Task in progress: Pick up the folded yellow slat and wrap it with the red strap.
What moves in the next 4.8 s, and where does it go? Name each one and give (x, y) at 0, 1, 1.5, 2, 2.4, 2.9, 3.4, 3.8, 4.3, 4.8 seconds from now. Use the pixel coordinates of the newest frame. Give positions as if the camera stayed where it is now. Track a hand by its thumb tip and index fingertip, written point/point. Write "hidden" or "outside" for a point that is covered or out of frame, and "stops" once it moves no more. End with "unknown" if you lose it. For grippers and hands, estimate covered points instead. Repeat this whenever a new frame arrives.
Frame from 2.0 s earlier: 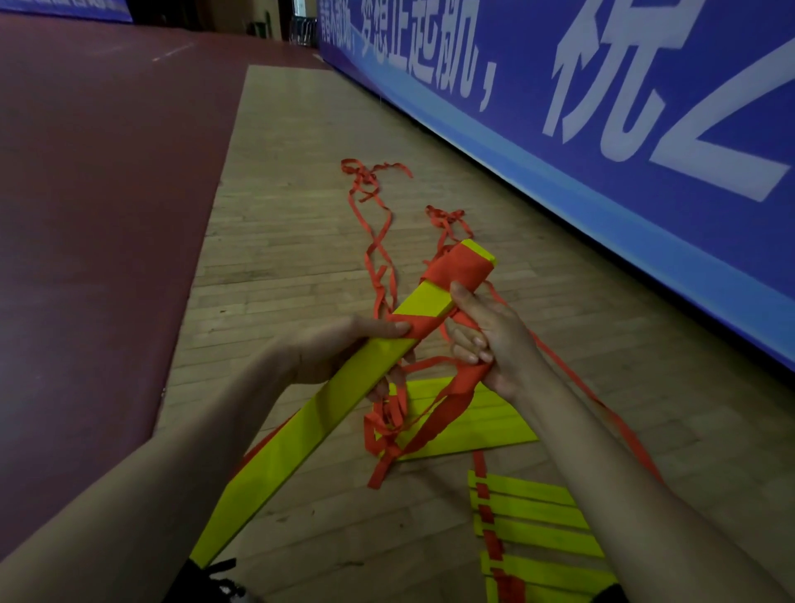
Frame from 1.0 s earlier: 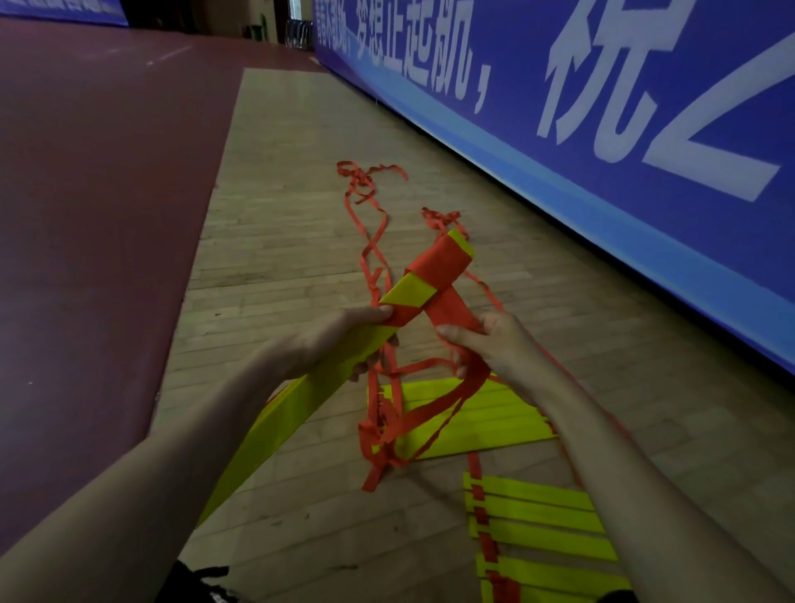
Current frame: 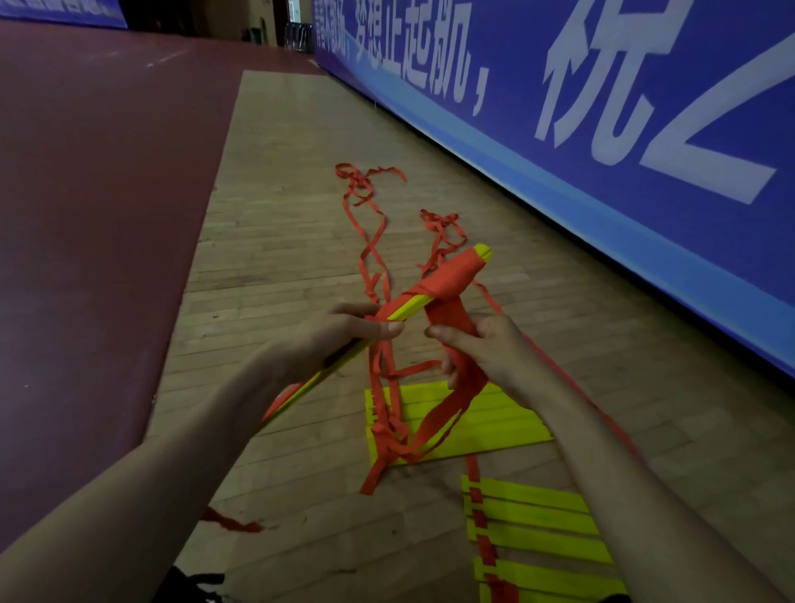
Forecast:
folded yellow slat bundle: (348, 352) (265, 333) (412, 332) (364, 355) (359, 358) (291, 375) (260, 391) (349, 367) (361, 363) (350, 378)
red strap: (467, 379) (440, 397) (450, 399) (477, 382) (493, 388) (463, 401) (459, 394) (466, 398) (472, 384) (483, 393)
left hand: (407, 339)/(407, 329) (403, 332)/(411, 298) (412, 345)/(413, 315) (417, 321)/(412, 340) (413, 319)/(405, 333) (422, 326)/(403, 313) (424, 329)/(409, 321) (412, 316)/(411, 357) (419, 327)/(405, 336) (419, 334)/(404, 335)
right hand: (429, 330)/(434, 343) (443, 288)/(439, 319) (439, 300)/(446, 321) (459, 310)/(446, 322) (445, 330)/(452, 342) (433, 292)/(436, 324) (433, 297)/(442, 326) (431, 306)/(437, 327) (438, 334)/(426, 338) (428, 345)/(431, 340)

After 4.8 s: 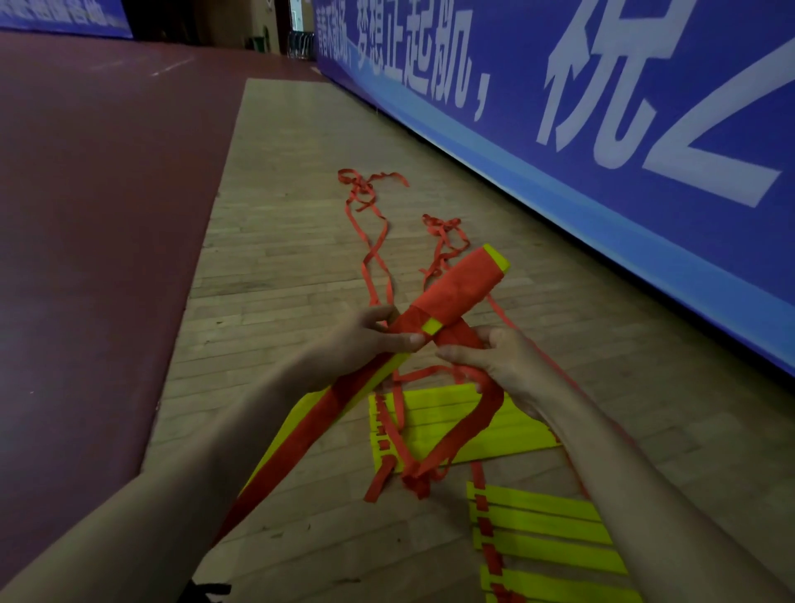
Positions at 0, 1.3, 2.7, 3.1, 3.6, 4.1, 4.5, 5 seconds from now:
folded yellow slat bundle: (354, 385) (356, 385) (366, 371) (332, 377) (377, 380) (375, 364) (375, 362) (390, 364)
red strap: (488, 400) (470, 400) (495, 403) (467, 411) (483, 397) (490, 391) (491, 385) (480, 401)
left hand: (424, 341)/(409, 342) (428, 339)/(420, 351) (408, 342)/(411, 348) (419, 335)/(420, 308) (435, 337)/(436, 353) (408, 342)/(418, 342) (402, 329)/(407, 333) (416, 325)/(427, 331)
right hand: (433, 352)/(436, 347) (457, 298)/(463, 328) (439, 330)/(454, 342) (445, 291)/(448, 337) (463, 300)/(474, 324) (457, 300)/(453, 322) (447, 332)/(450, 331) (438, 313)/(455, 325)

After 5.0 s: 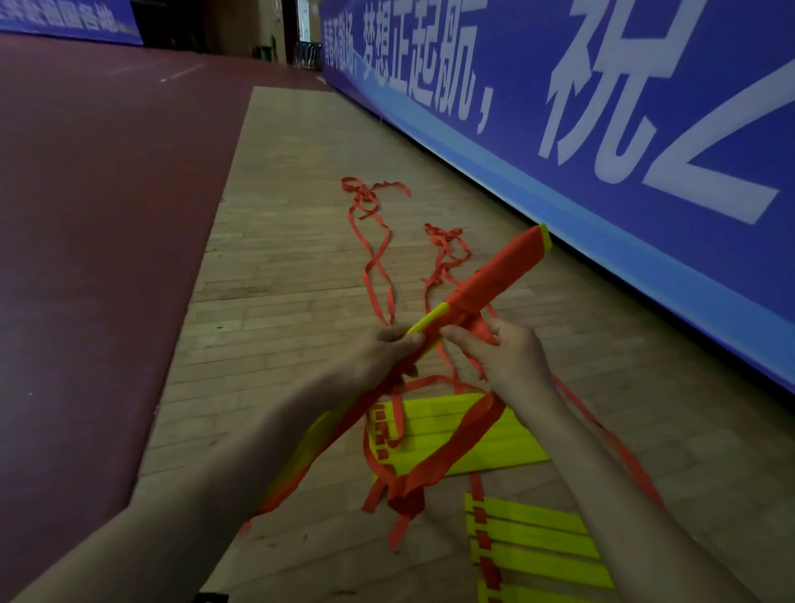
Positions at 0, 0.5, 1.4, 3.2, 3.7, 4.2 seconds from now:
folded yellow slat bundle: (393, 373) (345, 390) (391, 360) (408, 358) (420, 351) (431, 345)
red strap: (482, 413) (481, 413) (500, 402) (507, 402) (506, 405) (485, 420)
left hand: (419, 335)/(431, 341) (439, 350)/(437, 317) (399, 327)/(412, 353) unknown
right hand: (442, 324)/(458, 335) (461, 304)/(465, 348) (473, 316)/(460, 338) (465, 312)/(462, 323) (451, 340)/(463, 357) (456, 312)/(463, 358)

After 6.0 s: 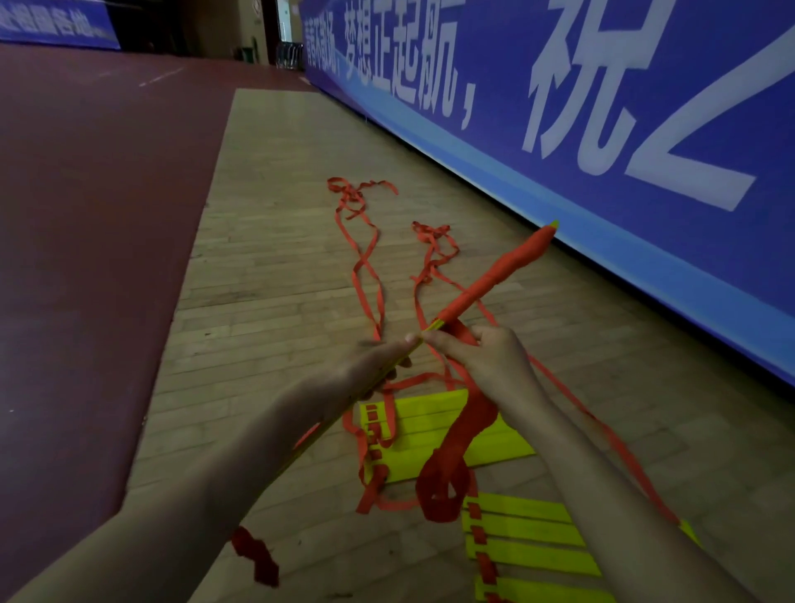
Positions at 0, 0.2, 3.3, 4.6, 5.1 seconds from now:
folded yellow slat bundle: (397, 357) (411, 347) (386, 355) (398, 364) (399, 358)
red strap: (477, 413) (468, 415) (490, 400) (482, 420) (499, 406)
left hand: (414, 329)/(411, 362) (423, 345)/(409, 362) (403, 326)/(421, 370) (409, 352)/(416, 367) unknown
right hand: (423, 324)/(442, 356) (432, 317)/(449, 361) (448, 351)/(447, 358) (458, 314)/(445, 328) (452, 355)/(445, 357)

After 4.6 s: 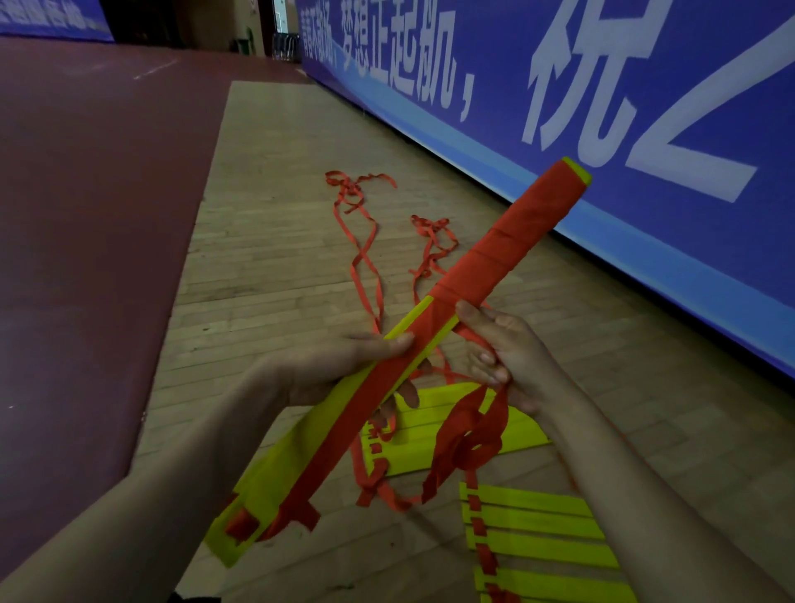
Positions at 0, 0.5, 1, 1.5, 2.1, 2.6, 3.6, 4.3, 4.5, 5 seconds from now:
folded yellow slat bundle: (397, 358) (398, 352) (398, 346) (407, 341) (419, 342) (420, 334) (411, 334) (401, 338) (392, 337) (396, 345)
red strap: (482, 413) (499, 399) (482, 400) (478, 409) (464, 415) (475, 395) (482, 370) (462, 376) (459, 385) (462, 383)
right hand: (457, 306)/(445, 321) (452, 348)/(444, 350) (433, 346)/(436, 345) (437, 338)/(437, 350) (435, 308)/(431, 342) (459, 296)/(450, 321) (444, 336)/(445, 331) (430, 346)/(426, 349) (432, 353)/(430, 368) (465, 345)/(463, 337)

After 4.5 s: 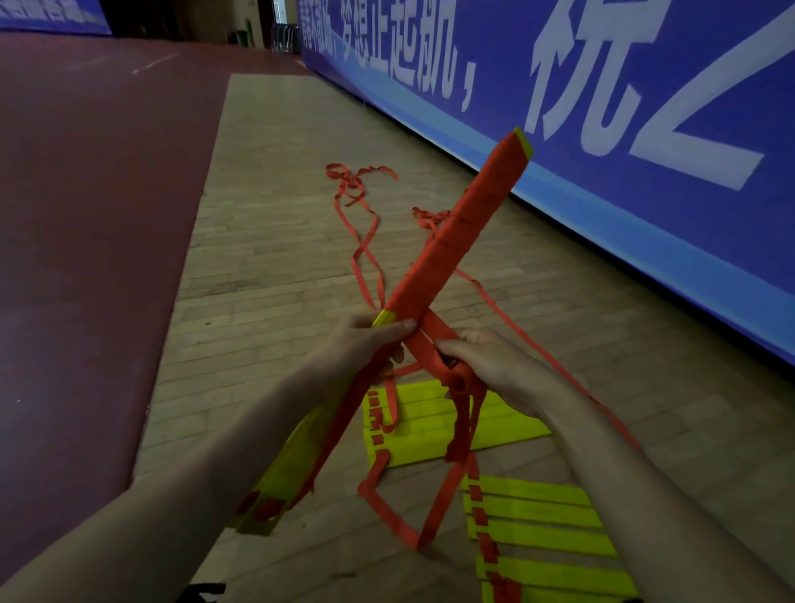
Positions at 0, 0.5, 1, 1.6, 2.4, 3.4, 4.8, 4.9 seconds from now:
folded yellow slat bundle: (390, 328) (394, 336) (382, 339) (375, 329) (390, 330) (371, 335) (381, 331) (382, 327)
red strap: (457, 375) (461, 374) (457, 362) (447, 373) (429, 377) (442, 381) (471, 378) (487, 389)
left hand: (416, 321)/(410, 339) (424, 338)/(419, 348) (411, 335)/(407, 342) (397, 334)/(393, 340) (410, 337)/(401, 347) (378, 344)/(386, 334) (390, 316)/(405, 346) (385, 312)/(406, 340)
right hand: (430, 344)/(429, 359) (464, 336)/(462, 328) (472, 328)/(474, 325) (455, 395)/(448, 370) (413, 351)/(413, 348) (405, 344)/(414, 369) (432, 342)/(430, 345) (430, 336)/(434, 345)

